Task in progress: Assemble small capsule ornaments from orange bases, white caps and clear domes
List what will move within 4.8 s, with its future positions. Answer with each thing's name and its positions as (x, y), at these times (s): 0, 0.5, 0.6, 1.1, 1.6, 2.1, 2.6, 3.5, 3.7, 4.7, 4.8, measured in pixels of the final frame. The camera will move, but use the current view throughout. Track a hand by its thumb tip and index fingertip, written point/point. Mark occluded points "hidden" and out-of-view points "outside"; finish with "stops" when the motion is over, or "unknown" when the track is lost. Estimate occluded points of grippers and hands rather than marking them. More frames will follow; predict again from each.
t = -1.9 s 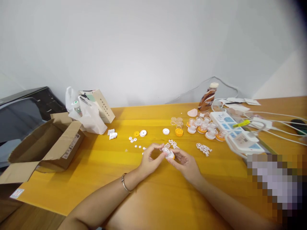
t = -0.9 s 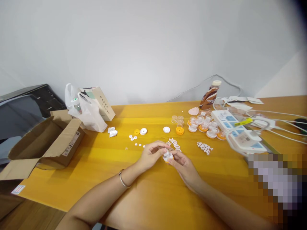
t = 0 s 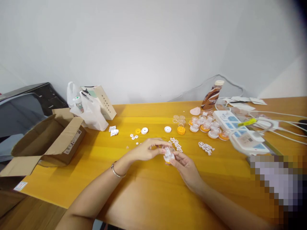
clear-domed capsule with orange base: (169, 156) (169, 155) (170, 155) (169, 156) (169, 155) (169, 155) (170, 154) (173, 150) (174, 151) stops
left hand: (167, 151)/(174, 147) (167, 151)/(174, 142) (167, 151)/(173, 146) (167, 152)/(176, 146) (167, 152)/(176, 146) (168, 152)/(171, 140) (169, 151)/(173, 143) (177, 157)/(178, 154) stops
right hand: (169, 159)/(168, 156) (173, 155)/(167, 153) (172, 156)/(167, 153) (171, 158)/(167, 154) (174, 154)/(168, 153) (172, 157)/(168, 152) (172, 157)/(168, 152) (179, 152)/(179, 152) (180, 150)/(179, 153) (177, 149)/(176, 160) (177, 150)/(177, 161)

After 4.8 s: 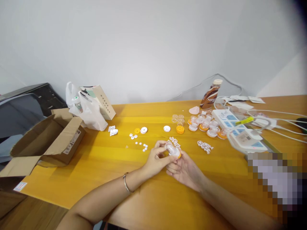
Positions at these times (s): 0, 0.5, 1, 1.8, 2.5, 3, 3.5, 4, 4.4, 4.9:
clear-domed capsule with orange base: (174, 151) (171, 149) (170, 148) (203, 129) (203, 132) stops
left hand: (177, 157)/(176, 153) (175, 154)/(175, 152) (175, 154)/(175, 150) (185, 182)/(189, 167) (187, 192)/(191, 182) (175, 199)/(182, 182) (167, 199)/(176, 180) (148, 154)/(152, 151) (137, 131)/(137, 128) (137, 134)/(138, 136)
right hand: (175, 148)/(175, 160) (178, 149)/(169, 152) (176, 153)/(170, 146) (199, 129)/(204, 124) (202, 131)/(204, 127) (179, 166)/(172, 158) (174, 182)/(165, 168) stops

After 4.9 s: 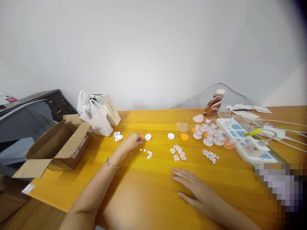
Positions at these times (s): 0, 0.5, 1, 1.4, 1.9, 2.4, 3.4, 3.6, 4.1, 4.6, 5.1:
white round cap: (148, 137) (148, 137) (148, 137) (149, 136) (166, 178) (168, 176) (166, 170) stops
tiny translucent part: (131, 153) (131, 153) (131, 153) (131, 153) (131, 153) (131, 153) (131, 153) (131, 153) (132, 153) (138, 151) (169, 175)
left hand: (142, 141)/(143, 143) (167, 178)/(169, 181) (151, 136)/(149, 132) (152, 138)/(150, 134) (169, 186)/(171, 174) (169, 184)/(172, 171) (154, 164)/(155, 160) (131, 154)/(131, 155) (131, 153)/(131, 154) (139, 153)/(140, 154) (168, 172)/(168, 175)

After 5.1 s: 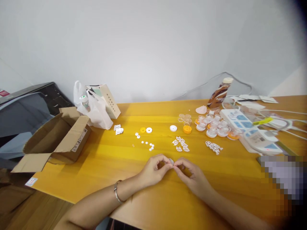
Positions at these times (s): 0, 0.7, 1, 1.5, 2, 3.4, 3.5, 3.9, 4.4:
left hand: (172, 164)/(172, 166) (172, 168)/(176, 165) (170, 169)/(177, 166) (166, 161)/(169, 159) (169, 163)/(172, 162) (167, 167)/(172, 162) (167, 168)/(172, 162) (169, 172)/(172, 163) (169, 171)/(173, 163)
right hand: (175, 167)/(174, 169) (175, 166)/(175, 170) (175, 166)/(175, 171) (176, 166)/(174, 161) (175, 167)/(171, 160) (176, 166)/(171, 163) (176, 166)/(171, 163) (178, 166)/(170, 164) (177, 166)/(171, 165)

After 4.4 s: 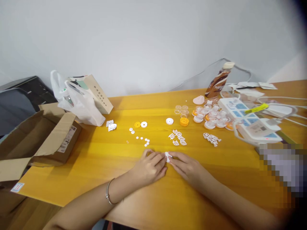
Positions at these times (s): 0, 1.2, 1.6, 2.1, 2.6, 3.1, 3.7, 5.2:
white round cap: (167, 157) (169, 166) (169, 172) (170, 171) (172, 171) (172, 163) (172, 164) (172, 166)
tiny white round piece: (145, 145) (146, 148) (164, 167) (169, 167) hidden hidden hidden hidden
tiny white round piece: (137, 137) (137, 137) (137, 137) (137, 137) (137, 137) (137, 137) (138, 138) (170, 167)
left hand: (165, 168)/(169, 158) (147, 148)/(146, 147) (164, 169)/(167, 168) (166, 171)/(169, 170) (172, 171)/(171, 170) (160, 159)/(163, 152) (138, 139)/(139, 140) (165, 171)/(172, 169)
right hand: (174, 161)/(167, 161) (171, 167)/(168, 161) (172, 174)/(167, 167) (172, 175)/(167, 166) (171, 174)/(170, 167) (173, 169)/(170, 157) (173, 171)/(169, 156) (174, 173)/(168, 159)

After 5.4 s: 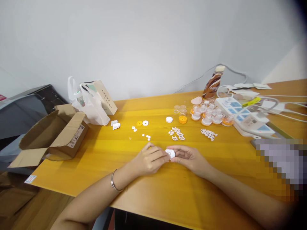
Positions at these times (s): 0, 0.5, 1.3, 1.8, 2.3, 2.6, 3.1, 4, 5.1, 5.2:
white round cap: (170, 153) (169, 152) (168, 153) (170, 150) (171, 149) (171, 149) (170, 149) (171, 151) (172, 147) (172, 147)
orange round base: (183, 119) (183, 119) (183, 119) (183, 119) (183, 119) (183, 119) (183, 119) (183, 118) (165, 144) (165, 144)
left hand: (165, 160)/(170, 158) (167, 157)/(167, 152) (167, 157)/(167, 154) (167, 157)/(171, 153) (166, 158)/(172, 153) (165, 154)/(170, 150) (168, 154)/(168, 151) (187, 121)/(186, 113) (164, 146)/(168, 138) (165, 148)/(169, 138)
right hand: (172, 160)/(167, 149) (171, 157)/(166, 149) (170, 158)/(166, 149) (171, 155)/(168, 145) (173, 154)/(168, 144) (173, 153)/(167, 144) (171, 156)/(166, 145) (172, 156)/(167, 146) (173, 152)/(170, 144) (173, 152)/(171, 144)

